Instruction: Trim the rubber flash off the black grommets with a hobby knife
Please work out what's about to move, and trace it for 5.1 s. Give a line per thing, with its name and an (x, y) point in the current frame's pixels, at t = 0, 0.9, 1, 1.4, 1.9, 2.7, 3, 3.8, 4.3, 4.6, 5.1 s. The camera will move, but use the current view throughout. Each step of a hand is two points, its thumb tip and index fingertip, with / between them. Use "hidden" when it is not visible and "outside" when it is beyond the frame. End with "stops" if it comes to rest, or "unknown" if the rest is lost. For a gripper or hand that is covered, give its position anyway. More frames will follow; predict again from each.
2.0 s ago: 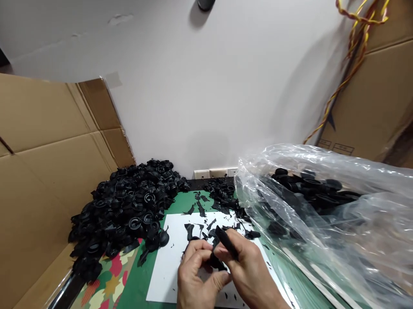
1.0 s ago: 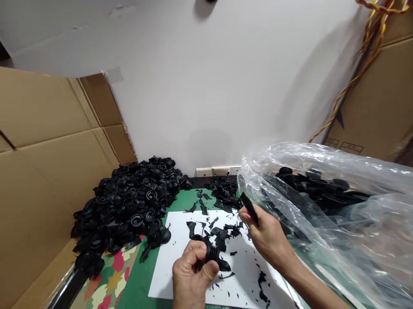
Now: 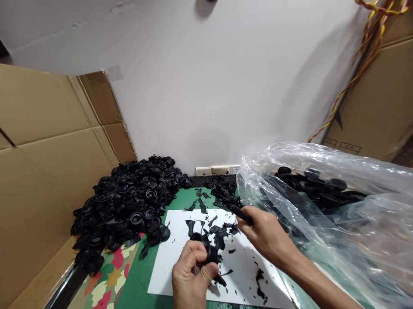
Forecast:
black rubber grommet: (212, 255) (209, 246) (209, 248) (212, 252) (216, 265) (209, 251) (215, 249) (213, 259) (211, 264) (201, 248) (200, 250)
black-handled hobby knife: (241, 215) (231, 256) (229, 259) (232, 245) (250, 197) (233, 246) (227, 242) (236, 261) (252, 212) (254, 245) (233, 263)
left hand: (217, 259)/(214, 268) (212, 249)/(212, 249) (213, 249)/(212, 251) (218, 254)/(219, 266) (216, 265)/(222, 274) (207, 246)/(208, 239) (215, 241)/(212, 242) (212, 251)/(208, 247) (212, 256)/(209, 251) (200, 243)/(199, 238) (198, 243)/(204, 241)
right hand: (239, 221)/(239, 229) (222, 249)/(217, 256) (224, 249)/(219, 259) (222, 244)/(228, 257) (239, 202)/(239, 211) (218, 242)/(219, 255) (223, 237)/(225, 250) (229, 250)/(221, 256) (246, 218)/(246, 228) (234, 244)/(232, 250) (219, 267)/(214, 264)

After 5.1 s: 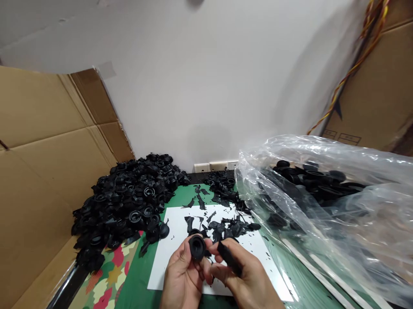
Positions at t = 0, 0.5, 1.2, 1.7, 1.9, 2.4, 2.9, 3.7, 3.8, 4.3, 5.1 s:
black rubber grommet: (197, 248) (199, 251) (194, 251) (197, 252) (200, 253) (203, 253) (199, 251) (204, 254) (205, 257) (204, 254) (205, 252)
black-handled hobby knife: (230, 259) (233, 254) (236, 252) (221, 271) (204, 281) (229, 280) (209, 293) (207, 289) (209, 292) (245, 252) (249, 248)
left hand: (195, 241)/(201, 239) (192, 242)/(204, 241) (188, 243)/(200, 242) (191, 246)/(198, 244) (195, 245)/(201, 242) (198, 240)/(207, 243) (196, 240)/(203, 242) (203, 241)/(206, 247) (203, 243)/(208, 249) (196, 237)/(208, 249) (197, 237)/(204, 250)
right hand: (216, 264)/(212, 261) (216, 255)/(211, 255) (219, 250)/(222, 260) (220, 269)/(200, 255) (217, 272)/(197, 254) (226, 270)/(206, 269) (220, 272)/(199, 260) (215, 271)/(199, 260) (215, 273)/(202, 270) (226, 243)/(235, 260) (226, 250)/(227, 256)

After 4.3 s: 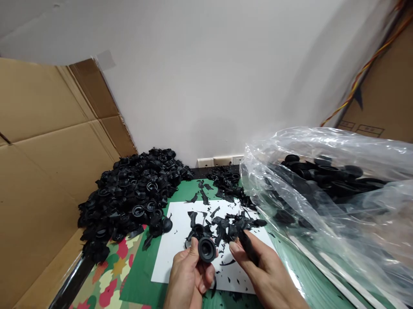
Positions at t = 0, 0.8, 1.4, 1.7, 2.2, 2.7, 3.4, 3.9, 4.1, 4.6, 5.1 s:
black rubber grommet: (206, 250) (208, 247) (210, 251) (210, 250) (209, 251) (214, 253) (217, 251) stops
black-handled hobby knife: (249, 249) (254, 245) (248, 246) (239, 260) (217, 286) (248, 259) (237, 236) (242, 240) (241, 254) (233, 247) (221, 263)
left hand: (199, 233)/(211, 244) (199, 233)/(207, 245) (199, 234)/(207, 251) (201, 233)/(207, 251) (205, 236)/(204, 253) (205, 233)/(210, 256) (219, 248)/(220, 259) (221, 248)/(218, 258) (219, 247)/(215, 255) (219, 248)/(217, 255) (213, 263)/(218, 269)
right hand: (230, 240)/(239, 256) (230, 247)/(231, 252) (224, 243)/(227, 251) (225, 251)/(215, 257) (227, 263)/(205, 249) (227, 251)/(222, 260) (222, 242)/(225, 251) (222, 241)/(229, 248) (228, 245)/(226, 253) (222, 245)/(232, 263) (229, 256)/(225, 261)

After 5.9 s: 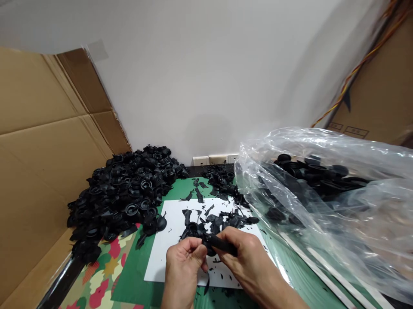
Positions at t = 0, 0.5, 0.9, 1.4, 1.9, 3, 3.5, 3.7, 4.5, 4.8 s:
black rubber grommet: (210, 246) (209, 244) (202, 238) (202, 237) (208, 242) (209, 243) (210, 243) (210, 243) (207, 241) (206, 241)
black-handled hobby knife: (223, 245) (212, 251) (242, 231) (238, 230) (223, 239) (211, 252) (226, 236) (224, 239) (241, 229) (244, 227)
left hand: (209, 242)/(209, 254) (211, 249)/(213, 256) (200, 235)/(199, 246) (201, 235)/(199, 248) (206, 237)/(209, 244) (212, 246)/(213, 249) (210, 236)/(212, 251) (208, 237)/(210, 248) (206, 237)/(206, 246) (204, 237)/(203, 248)
right hand: (218, 244)/(223, 256) (223, 255)/(216, 255) (226, 233)/(230, 245) (221, 231)/(225, 242) (212, 236)/(223, 256) (222, 255)/(216, 255) (216, 237)/(226, 251) (215, 238)/(224, 254) (227, 229)/(230, 240) (228, 227)/(232, 239)

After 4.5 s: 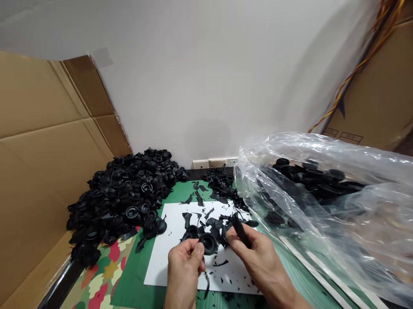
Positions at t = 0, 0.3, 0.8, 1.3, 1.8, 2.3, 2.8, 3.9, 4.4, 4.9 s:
black rubber grommet: (208, 244) (206, 244) (209, 249) (210, 249) (207, 248) (210, 250) (213, 252) (211, 249) (209, 244) (211, 249)
black-handled hobby knife: (241, 233) (244, 230) (220, 250) (210, 263) (249, 235) (228, 242) (227, 233) (226, 231) (236, 241) (219, 245)
left hand: (206, 240)/(207, 250) (204, 240)/(204, 252) (208, 245)/(206, 258) (206, 259)/(211, 269) (204, 241)/(205, 257) (207, 245)/(209, 254) (210, 243)/(210, 255) (211, 238)/(210, 259) (208, 236)/(207, 254) (210, 241)/(208, 257)
right hand: (227, 232)/(230, 243) (228, 230)/(232, 242) (218, 246)/(216, 259) (224, 255)/(215, 261) (232, 233)/(236, 245) (214, 245)/(212, 244) (216, 249)/(211, 249) (214, 246)/(214, 247) (219, 240)/(223, 252) (219, 246)/(219, 259)

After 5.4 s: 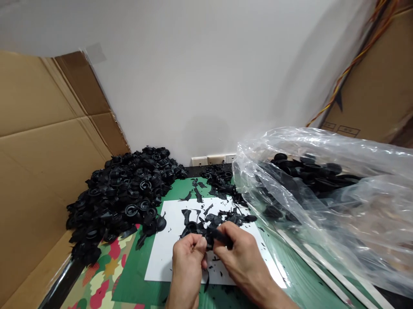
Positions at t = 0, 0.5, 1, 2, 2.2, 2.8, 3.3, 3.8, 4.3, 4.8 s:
black-handled hobby knife: (221, 238) (222, 240) (216, 242) (236, 227) (226, 232) (227, 222) (228, 222) (226, 223) (226, 224) (230, 233)
right hand: (220, 243)/(221, 246) (214, 237)/(222, 251) (221, 247)/(219, 254) (219, 228)/(224, 238) (213, 237)/(216, 240) (217, 240)/(218, 240) (214, 236)/(217, 237) (214, 237)/(216, 239) (214, 239)/(217, 241) (216, 233)/(220, 246)

